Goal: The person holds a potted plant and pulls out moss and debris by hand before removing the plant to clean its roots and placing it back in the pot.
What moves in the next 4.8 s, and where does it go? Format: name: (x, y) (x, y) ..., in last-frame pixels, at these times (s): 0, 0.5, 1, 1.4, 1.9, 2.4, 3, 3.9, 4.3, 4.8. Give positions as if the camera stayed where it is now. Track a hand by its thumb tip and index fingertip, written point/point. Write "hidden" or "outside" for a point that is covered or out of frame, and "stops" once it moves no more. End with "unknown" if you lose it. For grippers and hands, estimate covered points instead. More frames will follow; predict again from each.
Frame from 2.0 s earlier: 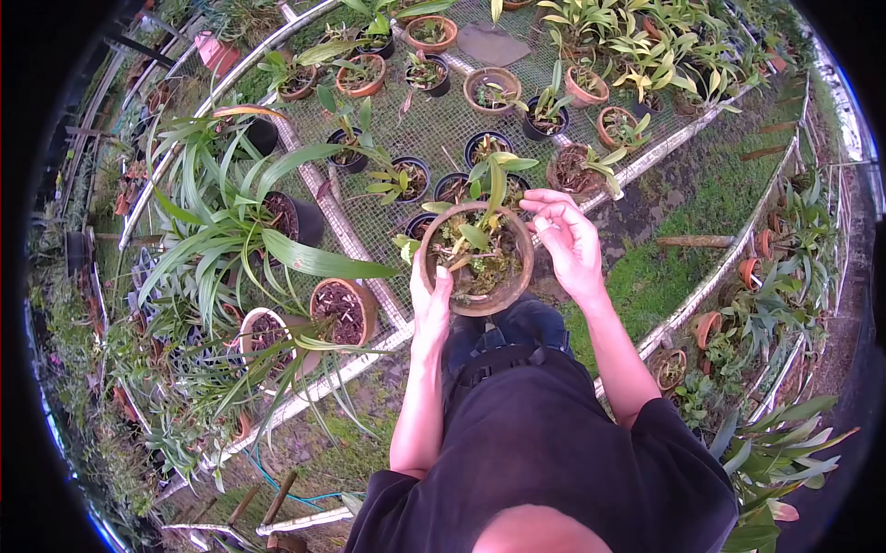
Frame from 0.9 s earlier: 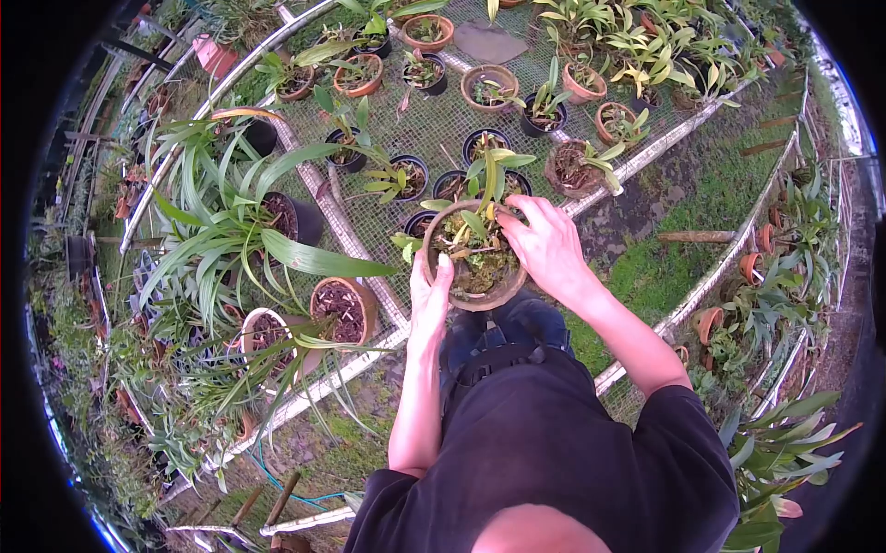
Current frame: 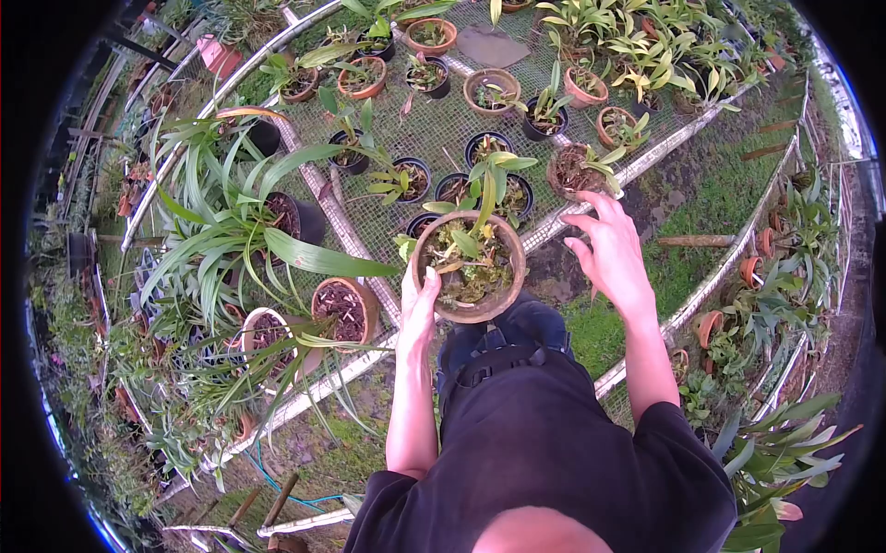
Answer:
terracotta pot with mossy orchid: (468, 267) (486, 272) (478, 275) (471, 271) (479, 271) (482, 276) (473, 279) (476, 291) (475, 286) (478, 279)
left hand: (429, 267)/(424, 246) (478, 285)/(442, 229) (455, 293)/(438, 234) (447, 289)/(433, 232) (453, 289)/(438, 231) (455, 295)/(443, 235) (447, 297)/(432, 235) (451, 307)/(437, 247) (453, 300)/(437, 237) (447, 294)/(441, 236)
right hand: (574, 236)/(574, 219) (560, 216)/(550, 205) (514, 260)/(519, 251) (505, 260)/(509, 250) (540, 244)/(535, 229) (511, 275)/(508, 260) (563, 239)/(563, 225) (522, 278)/(515, 266) (568, 228)/(569, 225) (589, 265)/(598, 254)

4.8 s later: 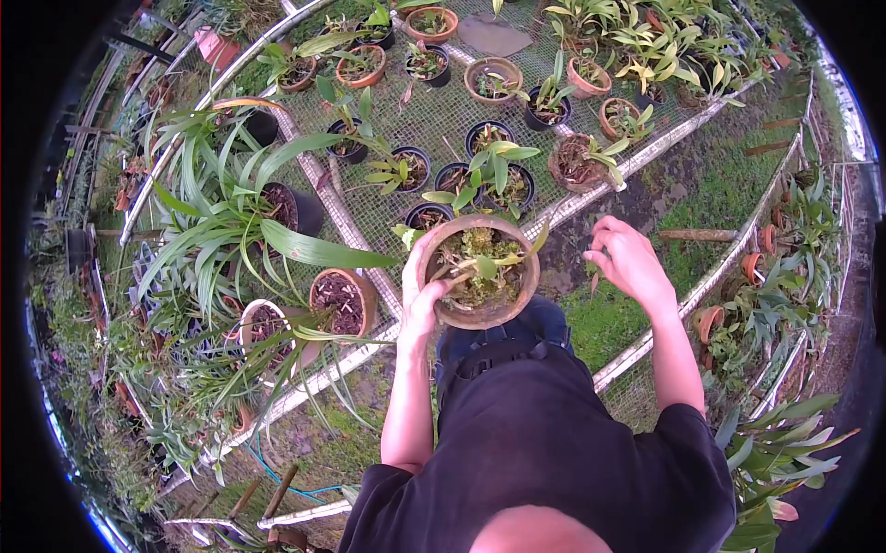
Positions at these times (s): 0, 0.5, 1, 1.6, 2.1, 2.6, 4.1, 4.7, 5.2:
terracotta pot with mossy orchid: (478, 271) (483, 253) (484, 248) (478, 250) (465, 244) (484, 241) (478, 253) (483, 258) (477, 260)
left hand: (446, 287)/(441, 227) (457, 268)/(439, 239) (473, 265)/(439, 241) (473, 272)/(423, 247) (448, 262)/(420, 242) (474, 257)/(438, 239) (454, 279)/(433, 238) stops
right hand: (592, 258)/(600, 247) (514, 265)/(513, 252) (491, 242)/(497, 248) (483, 240)/(485, 243) (561, 239)/(564, 234) (491, 256)/(498, 243) (526, 247)/(537, 237) (512, 240)/(515, 226) (507, 244)/(510, 233)

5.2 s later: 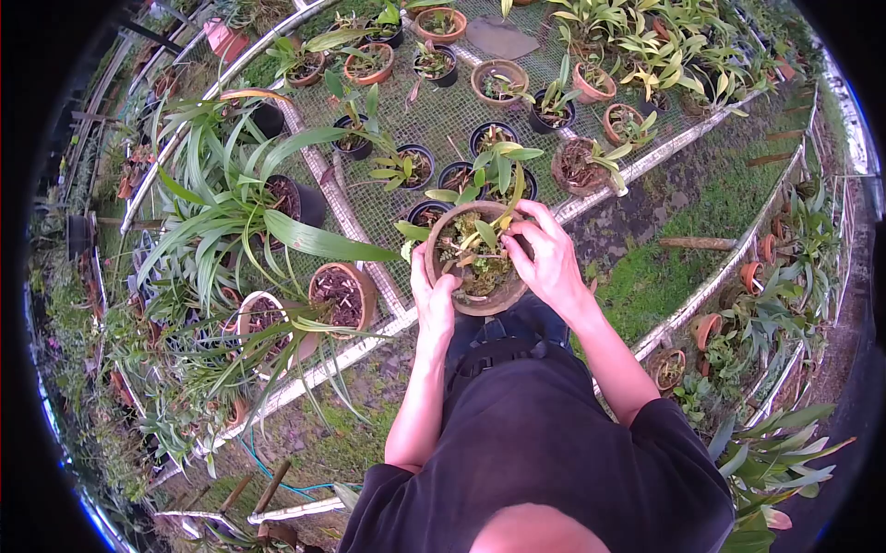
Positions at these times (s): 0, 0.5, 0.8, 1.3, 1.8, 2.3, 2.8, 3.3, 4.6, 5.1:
terracotta pot with mossy orchid: (479, 257) (473, 258) (461, 260) (468, 253) (472, 258) (479, 257) (469, 256) (486, 256) (487, 264) (482, 258)
left hand: (454, 281)/(437, 240) (442, 282)/(429, 239) (426, 278)/(431, 254) (437, 275)/(433, 246) (446, 282)/(431, 239) (451, 279)/(440, 236) (442, 276)/(430, 236) (459, 281)/(450, 236) (459, 284)/(446, 241) (453, 279)/(437, 236)
right hand: (510, 241)/(513, 231) (535, 244)/(537, 239) (588, 244)/(594, 237) (527, 239)/(532, 222) (501, 236)/(504, 223) (505, 234)/(509, 223) (554, 242)/(554, 232) (524, 243)/(527, 232) (525, 250)/(526, 247) (548, 244)/(554, 241)

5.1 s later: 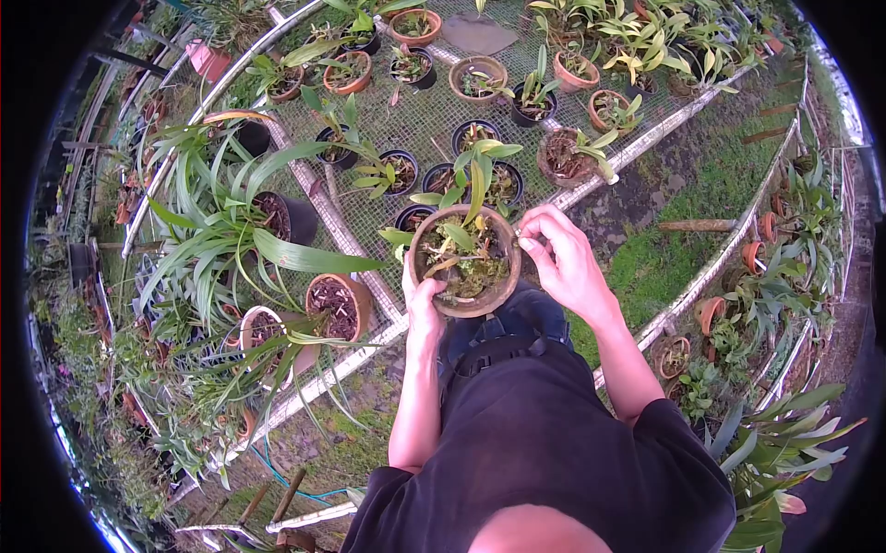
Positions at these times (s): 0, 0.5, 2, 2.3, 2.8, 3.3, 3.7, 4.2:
right hand: (526, 242)/(531, 238) (501, 263)/(504, 259) (495, 248)/(495, 240) (492, 244)/(496, 238) (499, 253)/(500, 239) (491, 251)/(495, 243) (539, 232)/(545, 226) (497, 254)/(499, 241)

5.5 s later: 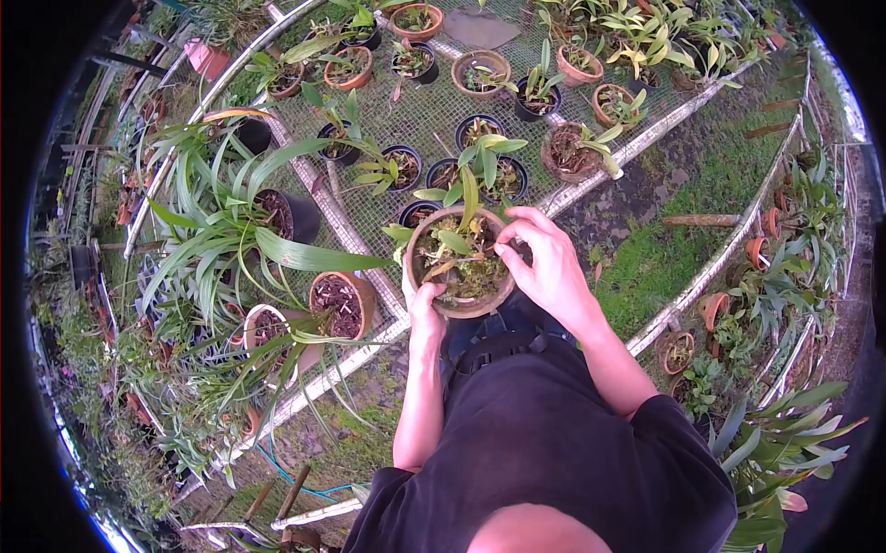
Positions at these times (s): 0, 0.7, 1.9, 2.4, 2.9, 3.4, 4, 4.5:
left hand: (433, 285)/(421, 250) (442, 293)/(428, 247) (432, 285)/(417, 247) (452, 281)/(433, 250) (449, 275)/(428, 240) (457, 274)/(429, 234) (449, 276)/(421, 243) (447, 278)/(423, 248)
right hand: (504, 249)/(507, 240) (501, 259)/(500, 244) (569, 237)/(576, 217) (489, 270)/(491, 256) (504, 245)/(521, 225) (475, 273)/(470, 258) (469, 264)/(472, 257) (569, 240)/(578, 229)

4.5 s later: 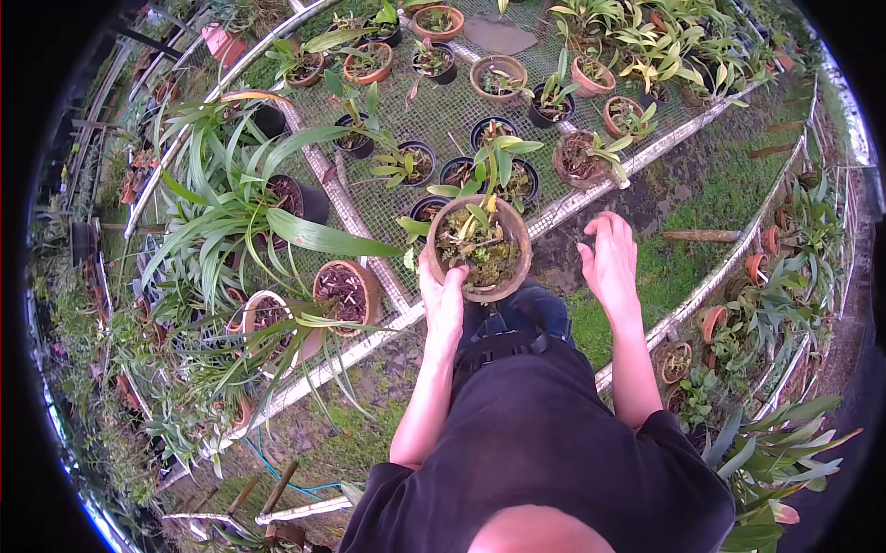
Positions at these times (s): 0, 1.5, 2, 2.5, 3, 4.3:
terracotta pot with mossy orchid: (479, 247) (538, 207) (536, 208) (504, 208) (517, 203) (524, 208)
left hand: (461, 269)/(437, 239) (460, 197)/(460, 177) (496, 185)/(493, 184) (466, 215)/(444, 192) (491, 211)/(462, 184) (492, 211)/(459, 191)
right hand: (581, 239)/(590, 229) (556, 176)/(533, 163) (549, 166)/(534, 161) (549, 222)/(548, 206) (540, 222)/(544, 209) (558, 233)/(548, 221)

